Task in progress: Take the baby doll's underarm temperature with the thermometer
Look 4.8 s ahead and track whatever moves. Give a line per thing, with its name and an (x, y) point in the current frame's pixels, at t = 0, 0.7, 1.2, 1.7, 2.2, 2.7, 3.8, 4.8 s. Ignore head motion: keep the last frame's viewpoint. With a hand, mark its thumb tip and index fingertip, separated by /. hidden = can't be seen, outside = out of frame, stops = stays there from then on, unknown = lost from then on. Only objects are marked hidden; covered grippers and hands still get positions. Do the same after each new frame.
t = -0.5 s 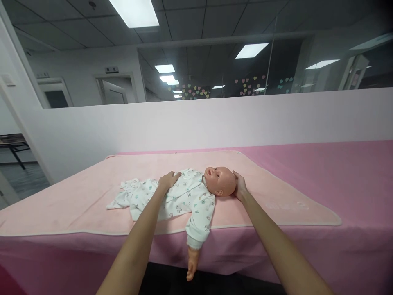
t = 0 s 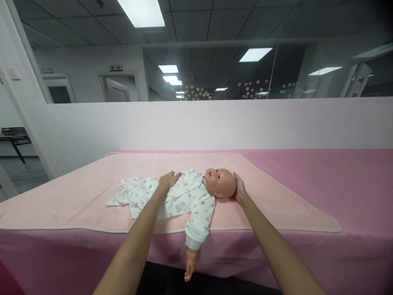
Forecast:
right hand: (233, 172)/(221, 174) (236, 172)/(224, 174) (233, 172)/(219, 174) (237, 172)/(226, 174) (236, 173)/(226, 175) (232, 173)/(220, 174) (241, 175)/(234, 173) (231, 173)/(222, 173)

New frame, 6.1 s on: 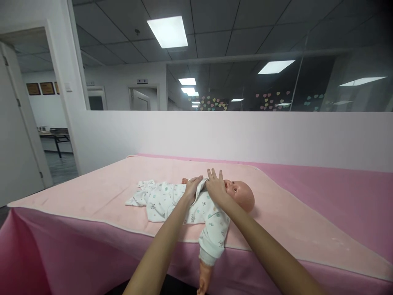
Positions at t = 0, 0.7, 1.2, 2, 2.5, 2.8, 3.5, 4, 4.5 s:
glass thermometer with blue end: hidden (212, 170) (210, 175) (215, 179) (252, 223) stops
left hand: (204, 176)/(204, 180) (217, 189)/(218, 189) (217, 189)/(217, 190) (219, 192)/(219, 191) (219, 191)/(220, 191) (216, 189)/(217, 187) stops
right hand: (210, 184)/(207, 182) (233, 169)/(229, 173) (229, 173)/(226, 175) (235, 186)/(232, 182) (271, 224)/(268, 225) (224, 199)/(219, 195) (216, 197)/(212, 189) (218, 193)/(211, 190) (218, 192)/(212, 189)

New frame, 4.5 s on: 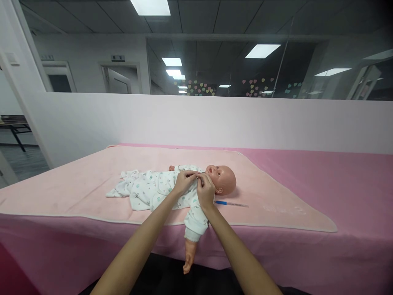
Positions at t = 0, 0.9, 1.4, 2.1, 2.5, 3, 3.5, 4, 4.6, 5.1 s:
left hand: (197, 175)/(201, 174) (197, 178)/(201, 174) (195, 177)/(199, 174) (194, 177)/(200, 175) (194, 177)/(198, 174) (195, 177)/(198, 175) (195, 178)/(198, 177) (194, 177)/(197, 174) (181, 181)/(185, 177) (179, 180)/(183, 177)
right hand: (201, 178)/(196, 176) (201, 178)/(196, 176) (200, 179)/(196, 176) (199, 180)/(196, 177) (199, 180)/(196, 176) (199, 182)/(195, 175) (200, 179)/(197, 178) (197, 179)/(196, 180) (188, 182)/(184, 180) (185, 183)/(182, 183)

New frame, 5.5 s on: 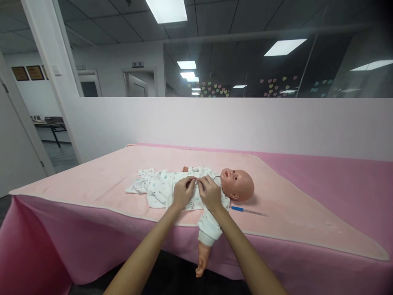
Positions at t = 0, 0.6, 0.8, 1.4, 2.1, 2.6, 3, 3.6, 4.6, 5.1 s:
left hand: (195, 181)/(198, 180) (197, 184)/(200, 183) (196, 185)/(199, 183) (197, 183)/(197, 187) (189, 184)/(189, 187) (180, 187)/(184, 183) (181, 188)/(185, 187) (186, 193)/(184, 195) stops
right hand: (201, 182)/(197, 181) (202, 182)/(198, 182) (203, 182)/(198, 181) (202, 182)/(198, 182) (203, 185)/(199, 184) (184, 190)/(183, 188) (186, 190)/(185, 191) (189, 189)/(188, 191) stops

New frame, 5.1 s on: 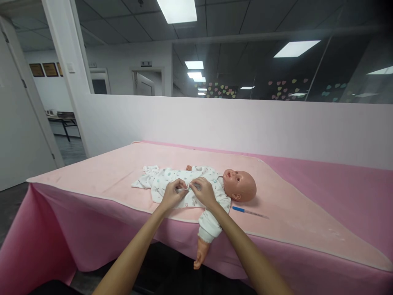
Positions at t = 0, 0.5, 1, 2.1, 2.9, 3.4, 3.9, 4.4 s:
glass thermometer with blue end: (250, 212) (250, 212) (250, 212) (251, 197) (233, 185) (219, 174) (196, 210) (240, 213)
left hand: (186, 191)/(186, 189) (178, 184)/(179, 182) (189, 188)/(190, 187) (189, 188)/(189, 188) (190, 188)/(189, 188) (189, 188)/(189, 188) (188, 188)/(189, 188) (186, 188)/(187, 189)
right hand: (191, 185)/(190, 187) (192, 184)/(191, 184) (225, 198)/(223, 198) (248, 195)/(250, 200) (228, 150)/(216, 173) (213, 163)/(211, 180) (208, 169)/(203, 195) (231, 204)/(229, 216)

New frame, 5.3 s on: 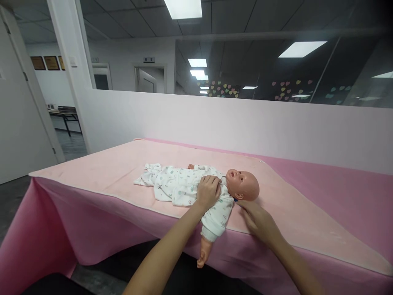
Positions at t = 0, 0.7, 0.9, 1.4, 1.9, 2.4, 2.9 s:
left hand: (219, 186)/(222, 184) (215, 182)/(215, 179) (214, 181)/(216, 178) (214, 180)/(216, 177) (201, 182)/(204, 181) stops
right hand: (246, 211)/(234, 205) (219, 183)/(212, 178) (220, 184)/(213, 178) (218, 181)/(217, 172) (221, 183)/(214, 177) (209, 184)/(202, 181) (211, 183)/(204, 180)

